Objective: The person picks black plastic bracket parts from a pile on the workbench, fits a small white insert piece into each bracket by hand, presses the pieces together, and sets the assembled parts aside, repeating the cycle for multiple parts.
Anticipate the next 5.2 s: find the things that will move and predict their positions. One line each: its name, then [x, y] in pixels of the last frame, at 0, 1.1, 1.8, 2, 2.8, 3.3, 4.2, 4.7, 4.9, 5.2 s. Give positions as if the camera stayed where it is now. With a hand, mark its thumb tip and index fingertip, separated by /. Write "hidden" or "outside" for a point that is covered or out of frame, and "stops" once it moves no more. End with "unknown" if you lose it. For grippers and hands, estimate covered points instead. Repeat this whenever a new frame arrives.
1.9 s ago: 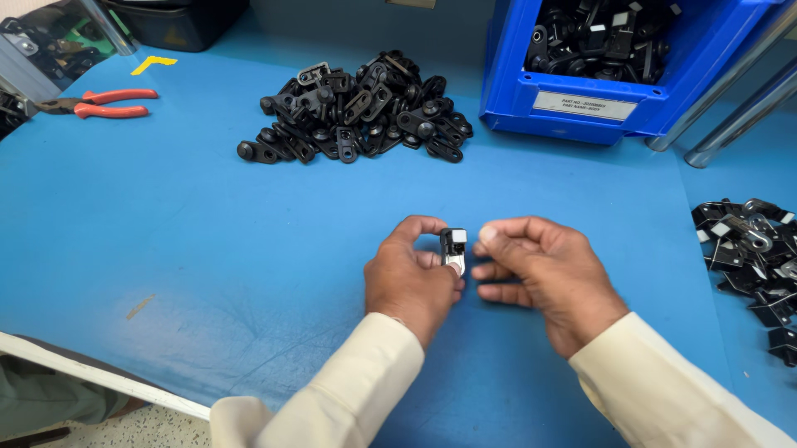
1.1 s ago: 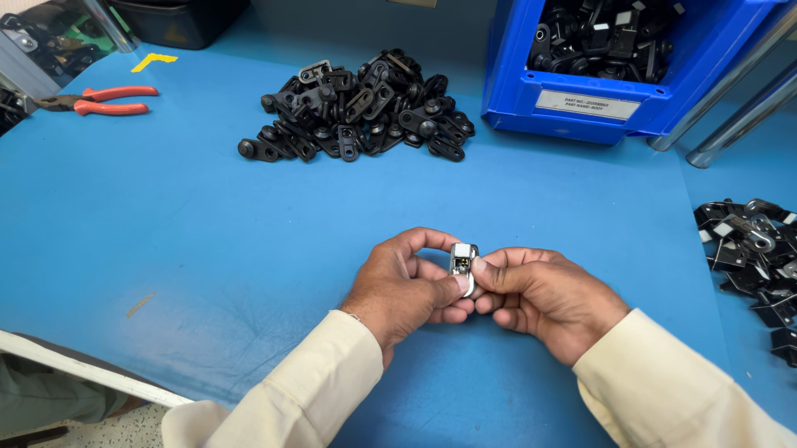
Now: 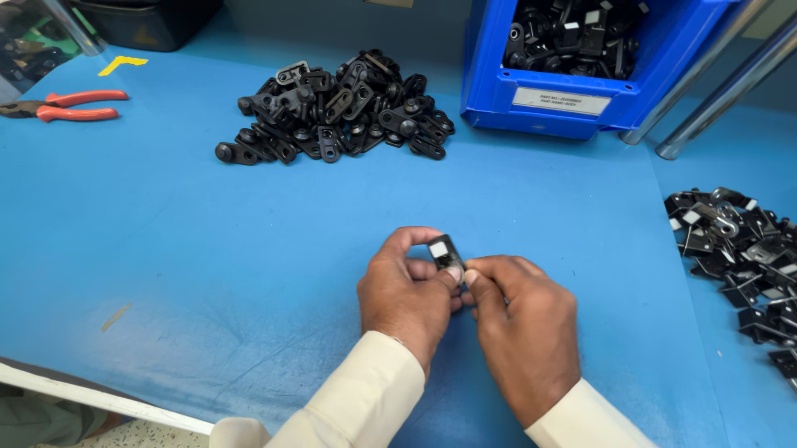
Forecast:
black bracket assembly with white pad: [447, 258] [471, 266] [480, 273] [479, 273] [481, 279] [526, 189] hidden hidden hidden hidden
black oval plastic cover: [235, 153] [235, 153] [235, 153] [235, 153] [235, 153] [235, 153] [298, 198] [482, 301] [482, 302] [480, 314]
metal bracket with white pad: hidden hidden hidden hidden hidden hidden hidden hidden [711, 243] [698, 230]
left hand: [456, 267]/[442, 243] [485, 261]/[475, 260] [490, 272]/[483, 262] [495, 274]/[480, 263] [493, 281]/[486, 267] [469, 316]/[453, 282] [305, 214]/[299, 194] [468, 300]/[465, 259] [475, 299]/[465, 263] [471, 298]/[471, 290]
right hand: [476, 272]/[471, 267] [504, 269]/[492, 276] [500, 276]/[491, 283] [507, 274]/[502, 275] [506, 273]/[502, 272] [556, 179]/[552, 180] [623, 305]/[614, 289] [726, 258]/[734, 254] [715, 258]/[755, 241] [674, 245]/[702, 231]

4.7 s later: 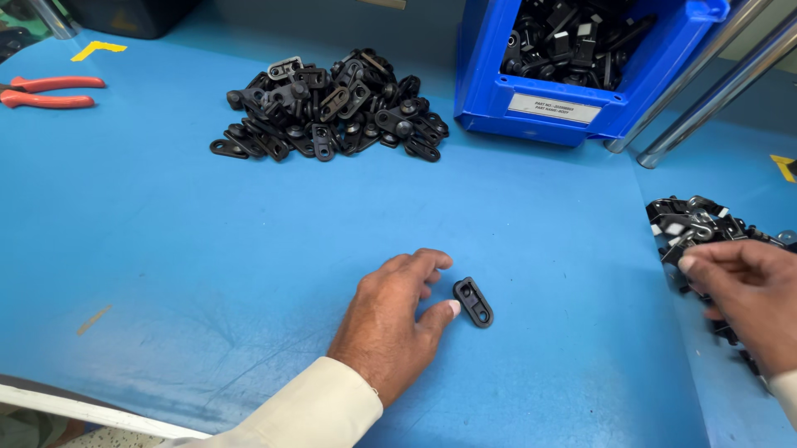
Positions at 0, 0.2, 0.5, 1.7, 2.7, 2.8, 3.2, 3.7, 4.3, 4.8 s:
black oval plastic cover: [473, 302] [472, 303] [471, 315] [477, 299] [476, 289] [476, 288] [475, 285] [468, 291] [468, 293] [459, 285]
metal bracket with white pad: hidden [680, 247] [671, 235] [498, 302] [495, 299] [494, 291] [487, 286] [480, 291] [478, 291] [465, 288]
left hand: [459, 302]/[456, 261] [466, 300]/[455, 265] [462, 299]/[461, 292] [463, 294]/[461, 300] [462, 310]/[466, 305] [465, 301]/[466, 294] [492, 283]/[459, 273] [480, 297]/[453, 285] [451, 301]/[441, 274] [465, 297]/[452, 270]
right hand: [694, 262]/[700, 257] [684, 261]/[719, 246] [649, 249]/[675, 236] [487, 315]/[497, 282] [482, 301]/[489, 284] [483, 297]/[494, 279] [494, 283]/[488, 280] [487, 280]/[483, 273] [475, 293]/[482, 278] [484, 279]/[482, 280]

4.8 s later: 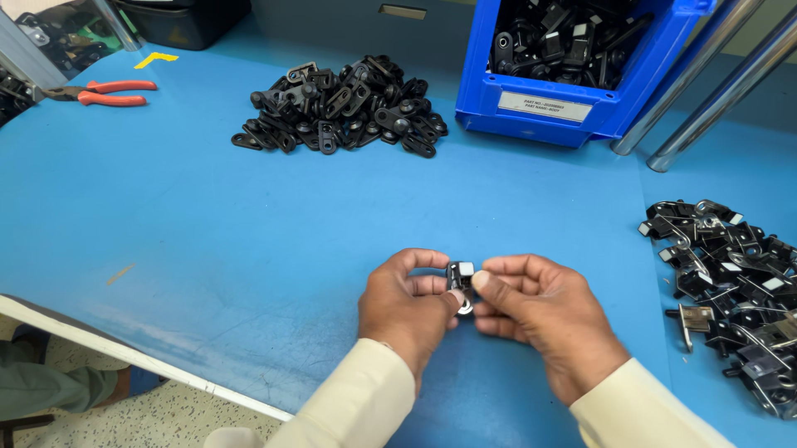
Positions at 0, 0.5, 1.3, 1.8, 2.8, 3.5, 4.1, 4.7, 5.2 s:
black oval plastic cover: [455, 281] [477, 301] [469, 302] [465, 310] [460, 302] [473, 311] [482, 302] [475, 306] [484, 289]
metal bracket with white pad: [462, 285] [474, 302] [467, 306] [462, 310] [458, 303] [474, 312] [485, 304] [479, 311] [486, 295]
left hand: [459, 292]/[449, 266] [486, 317]/[470, 284] [485, 296]/[471, 289] [474, 303]/[469, 298] [476, 282]/[457, 288] [491, 299]/[468, 292] [489, 287]/[470, 286] [480, 289]/[479, 290] [485, 273]/[477, 274]
right hand: [479, 276]/[481, 279] [489, 292]/[491, 304] [483, 300]/[485, 321] [489, 316]/[485, 317] [513, 319]/[504, 329] [496, 326]/[495, 317] [509, 311]/[492, 321] [495, 316]/[487, 327] [511, 311]/[515, 297]

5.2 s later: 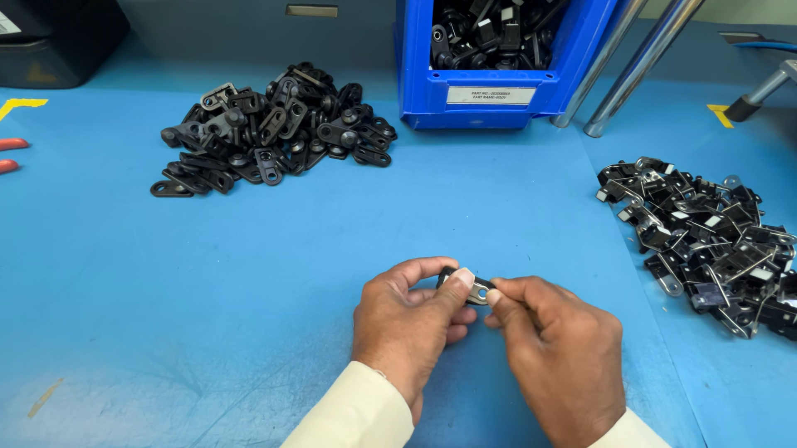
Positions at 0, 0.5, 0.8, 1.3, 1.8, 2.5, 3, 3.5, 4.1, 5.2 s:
black oval plastic cover: [467, 284] [475, 287] [474, 278] [489, 285] [478, 289] [461, 289] [461, 190] [453, 219] [511, 24] hidden
metal bracket with white pad: [471, 290] [481, 292] [478, 281] [491, 287] [487, 287] [464, 283] [462, 192] [463, 227] [511, 17] hidden
left hand: [468, 270]/[458, 271] [474, 271]/[466, 280] [477, 269]/[464, 267] [486, 303]/[455, 249] [474, 299]/[475, 276] [447, 288]/[449, 278] [432, 217]/[427, 207] [424, 206]/[442, 216] [403, 299]/[405, 302] [273, 185]/[239, 136]
right hand: [497, 298]/[496, 283] [491, 294]/[484, 304] [494, 293]/[478, 302] [516, 288]/[501, 290] [514, 294]/[499, 293] [493, 288]/[483, 294] [493, 181]/[482, 174] [491, 217]/[478, 206] [551, 66]/[552, 49] [519, 121]/[545, 46]

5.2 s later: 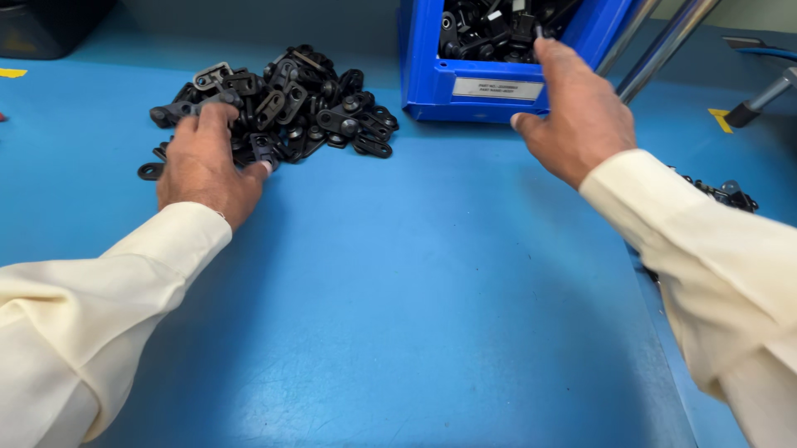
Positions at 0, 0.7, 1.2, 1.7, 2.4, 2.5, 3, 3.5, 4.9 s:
black oval plastic cover: [258, 149] [414, 236] [434, 256] [434, 253] [444, 272] [445, 277] hidden hidden [439, 245]
metal bracket with white pad: hidden [622, 195] [547, 237] [514, 256] [464, 260] [456, 266] [453, 262] [452, 265] [448, 245]
left hand: [267, 172]/[232, 120] [406, 259]/[412, 235] [418, 266]/[418, 246] [421, 259]/[414, 242] [423, 260]/[421, 265] [429, 261]/[424, 268] [441, 276]/[423, 287] [434, 273]/[426, 268] [437, 262]/[409, 230]
right hand: [521, 117]/[551, 41] [616, 208]/[636, 183] [542, 253]/[556, 212] [506, 267]/[513, 237] [464, 278]/[467, 245] [460, 283]/[464, 246] [453, 277]/[458, 248] [452, 277]/[448, 251] [448, 254]/[444, 235]

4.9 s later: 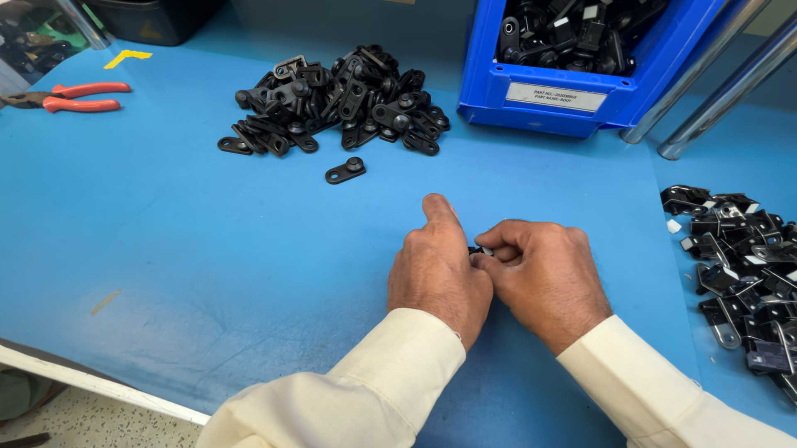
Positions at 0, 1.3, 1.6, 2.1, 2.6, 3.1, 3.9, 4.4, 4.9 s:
black oval plastic cover: [474, 251] [457, 269] [483, 274] [479, 280] [485, 269] [489, 270] [472, 246] [506, 278] [506, 278]
metal bracket with white pad: [483, 253] [461, 263] [479, 273] [479, 279] [485, 267] [489, 269] [471, 245] [511, 279] [512, 283]
left hand: [469, 267]/[446, 231] [462, 274]/[450, 244] [482, 285]/[476, 254] [480, 290]/[476, 261] [488, 280]/[487, 249] [485, 282]/[477, 253] [485, 253]/[454, 236] [507, 278]/[501, 278] [509, 278]/[494, 265]
right hand: [483, 261]/[482, 242] [481, 255]/[483, 241] [496, 269]/[496, 285] [498, 281]/[499, 281] [506, 283]/[496, 291] [513, 282]/[502, 284] [503, 281]/[497, 275] [536, 269]/[525, 282] [526, 290]/[518, 291]

